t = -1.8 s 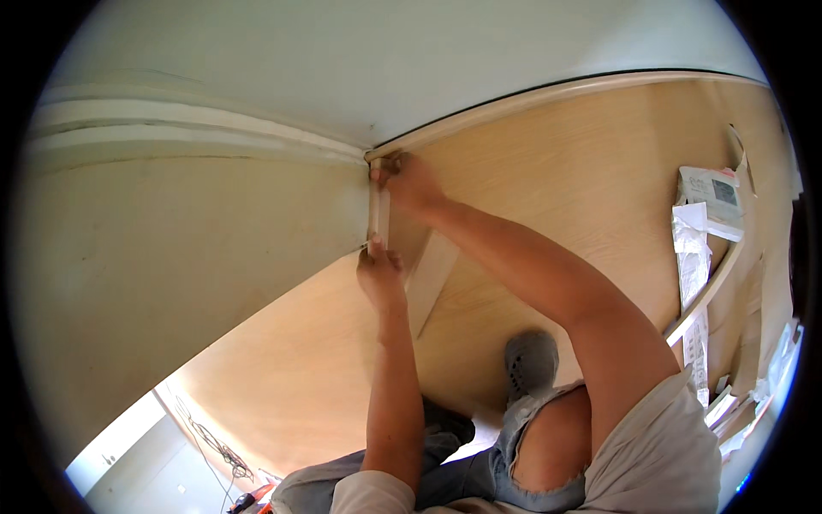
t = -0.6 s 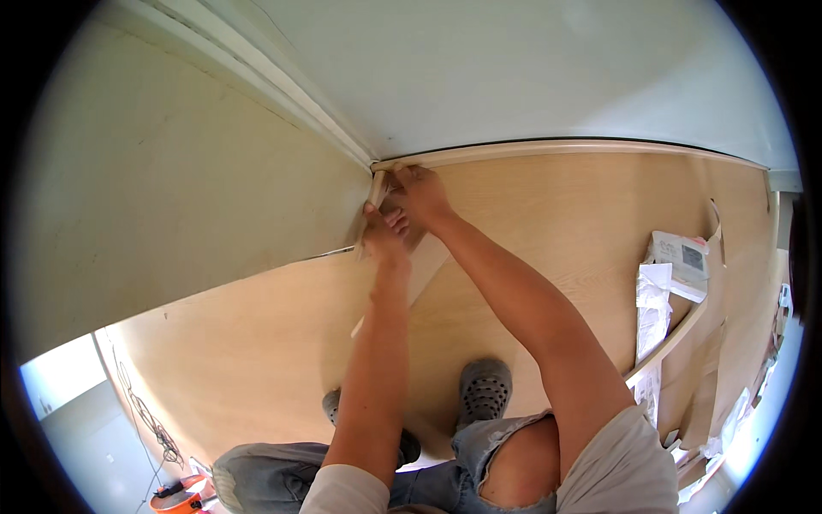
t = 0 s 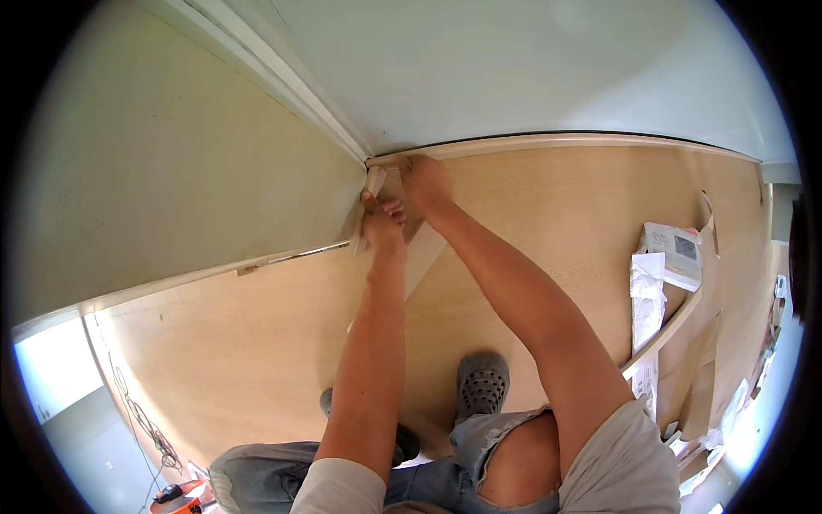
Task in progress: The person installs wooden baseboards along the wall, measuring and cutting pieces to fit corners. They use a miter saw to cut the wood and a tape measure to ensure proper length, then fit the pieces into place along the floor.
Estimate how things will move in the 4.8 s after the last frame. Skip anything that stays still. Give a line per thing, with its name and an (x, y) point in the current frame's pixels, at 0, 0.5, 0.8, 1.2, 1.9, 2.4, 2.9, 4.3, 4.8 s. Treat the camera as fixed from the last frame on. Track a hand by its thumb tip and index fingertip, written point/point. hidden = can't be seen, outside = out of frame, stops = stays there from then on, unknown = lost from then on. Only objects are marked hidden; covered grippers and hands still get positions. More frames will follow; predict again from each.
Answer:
short wooden baseboard piece: (369, 203) (375, 236) (375, 237) (371, 240) (367, 242) (371, 240) (372, 238) (364, 247) (364, 247)
long wooden baseboard with orange backing: (572, 140) (582, 160) (575, 159) (575, 159) (575, 159) (573, 160) (576, 167) (564, 148) (558, 139)
left hand: (364, 193)/(400, 203) (363, 240)/(388, 250) (370, 250)/(386, 261) (376, 257)/(387, 272) (376, 257)/(387, 273) (378, 258)/(386, 272) (380, 259)/(386, 273) (413, 151)/(419, 172) (409, 148)/(415, 164)
right hand: (403, 160)/(410, 166) (444, 198)/(446, 193) (399, 174)/(402, 181) (378, 158)/(380, 166) (395, 218)/(406, 233) (459, 178)/(460, 158) (473, 191)/(466, 174) (458, 156)/(468, 152) (532, 136)/(530, 148)

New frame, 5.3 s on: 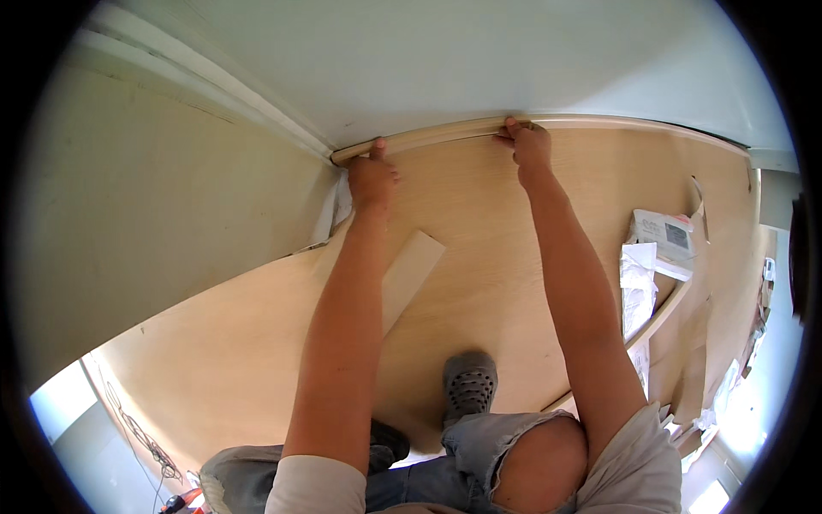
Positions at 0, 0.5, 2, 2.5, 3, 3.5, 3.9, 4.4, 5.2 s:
short wooden baseboard piece: (331, 251) (331, 251) (347, 247) (346, 221) (335, 206) stops
left hand: (378, 141)/(383, 156) (372, 138)/(375, 153) (336, 282)/(310, 271) (347, 252)/(332, 260) (335, 235)/(326, 252) (335, 235)/(326, 254) (335, 237)/(325, 257) (324, 240)/(330, 257) (336, 246)/(333, 251)
right hand: (506, 117)/(503, 125) (509, 116)/(501, 127) (494, 116)/(487, 124) (493, 117)/(487, 125) (495, 117)/(487, 128) (375, 156)/(386, 162) (331, 174)/(344, 172) (330, 178)/(349, 173) (337, 174)/(356, 179)

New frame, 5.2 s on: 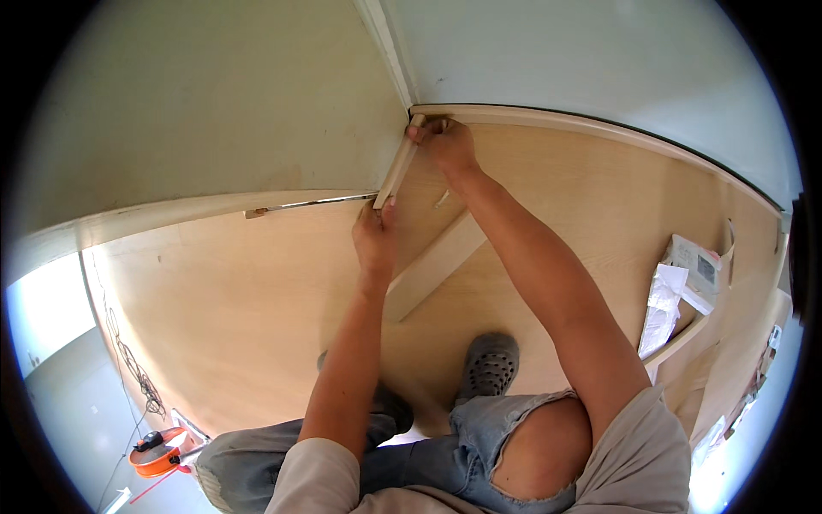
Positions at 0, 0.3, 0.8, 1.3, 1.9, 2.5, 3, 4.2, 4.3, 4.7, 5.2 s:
red pencil: hidden hidden hidden hidden hidden (435, 137) (431, 151) (408, 194) stops
right hand: (407, 131)/(425, 140) (406, 131)/(419, 144) (406, 130)/(417, 137) (409, 147)/(424, 150) (409, 149)/(420, 140) (407, 148)/(422, 145) (409, 155)/(412, 156) (396, 199)/(394, 191) (396, 198)/(395, 190) (395, 198)/(397, 190) (399, 193)/(400, 189)

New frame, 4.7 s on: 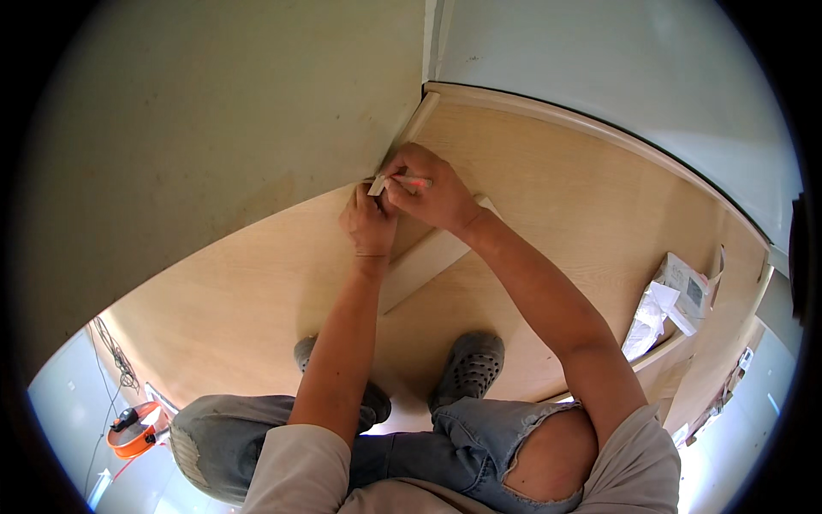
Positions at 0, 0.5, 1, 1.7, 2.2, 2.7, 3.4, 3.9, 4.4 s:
short wooden baseboard piece: (408, 136) (407, 137) (403, 159) (481, 171) (516, 185) stops
medium wooden baseboard piece: (430, 257) (430, 257) (430, 257) (435, 248) (359, 210) (310, 183) (303, 181) stops
left hand: (389, 185)/(373, 183) (390, 183)/(374, 186) (396, 192)/(382, 195) (425, 265)/(408, 238) (334, 202)/(341, 194) (270, 186)/(239, 193) (256, 181)/(231, 179) (252, 179)/(224, 171) (256, 182)/(225, 158)
right hand: (394, 183)/(396, 174) (399, 178)/(400, 173) (445, 156)/(420, 141) (501, 169)/(506, 162) (454, 214)/(460, 195) (399, 184)/(420, 177) (390, 180)/(417, 179) stops

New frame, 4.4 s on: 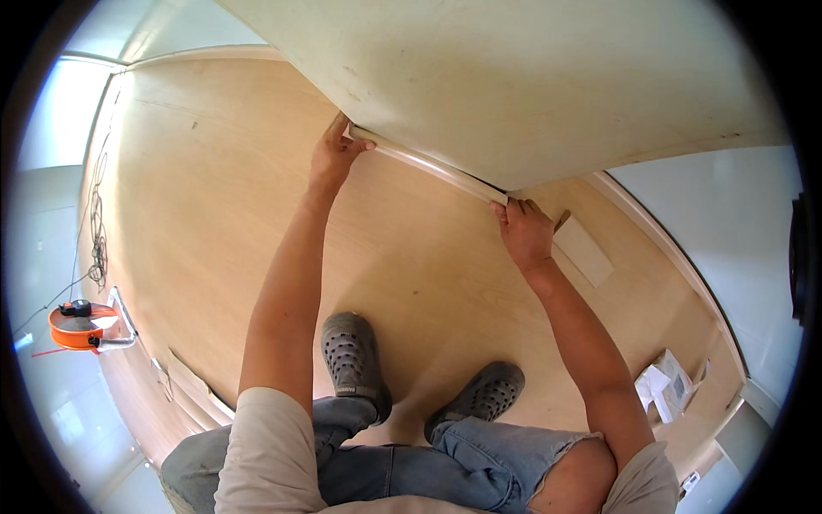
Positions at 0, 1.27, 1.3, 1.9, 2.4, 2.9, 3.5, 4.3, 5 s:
short wooden baseboard piece: (583, 249) (583, 249) (583, 249) (573, 240) (527, 195) (517, 195) (529, 190) (520, 229) (527, 213)
red pencil: hidden hidden hidden hidden hidden hidden (517, 215) (523, 251) (536, 227)
left hand: (374, 145)/(354, 109) (367, 139)/(351, 116) (365, 139)/(349, 116) (363, 139)/(345, 116) (362, 139)/(341, 117) (362, 139)/(341, 118) (363, 140)/(344, 117) (373, 147)/(354, 147) (467, 175)/(453, 183)
right hand: (495, 206)/(511, 214) (499, 212)/(509, 208) (502, 215)/(511, 209) (587, 254)/(593, 245) (550, 190)/(549, 183) (535, 190)/(532, 176) (518, 213)/(518, 193) (523, 252)/(525, 220) (537, 232)/(528, 208)

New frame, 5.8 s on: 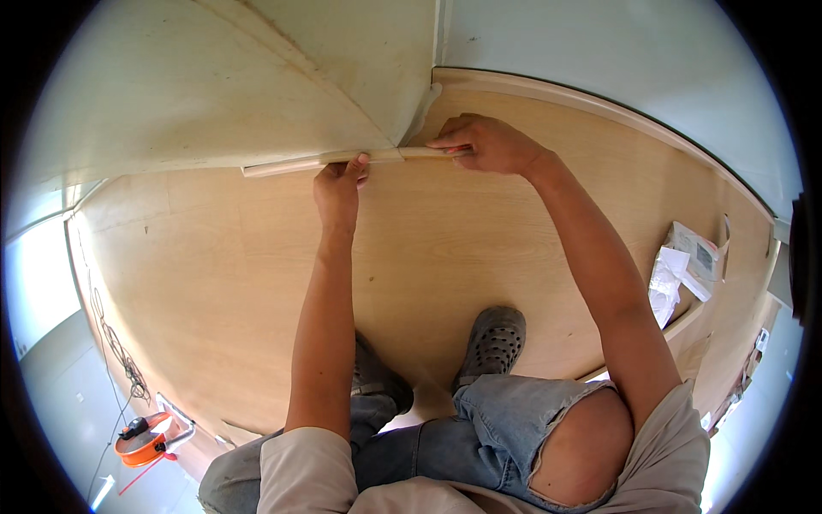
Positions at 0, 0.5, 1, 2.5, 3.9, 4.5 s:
short wooden baseboard piece: (433, 152) (434, 155) (431, 154) (438, 165) (443, 189) (481, 185)
medium wooden baseboard piece: (320, 162) (321, 160) (320, 162) (283, 167) (318, 170) (318, 170)
left hand: (364, 153)/(359, 163) (364, 153)/(361, 163) (363, 154)/(360, 166) (354, 157)/(357, 163) (404, 197)/(411, 194) (471, 227)/(461, 198)
right hand: (463, 158)/(435, 145) (458, 156)/(433, 147) (453, 158)/(428, 147) (467, 139)/(465, 131) (468, 162)/(471, 160) (512, 149)/(514, 153)

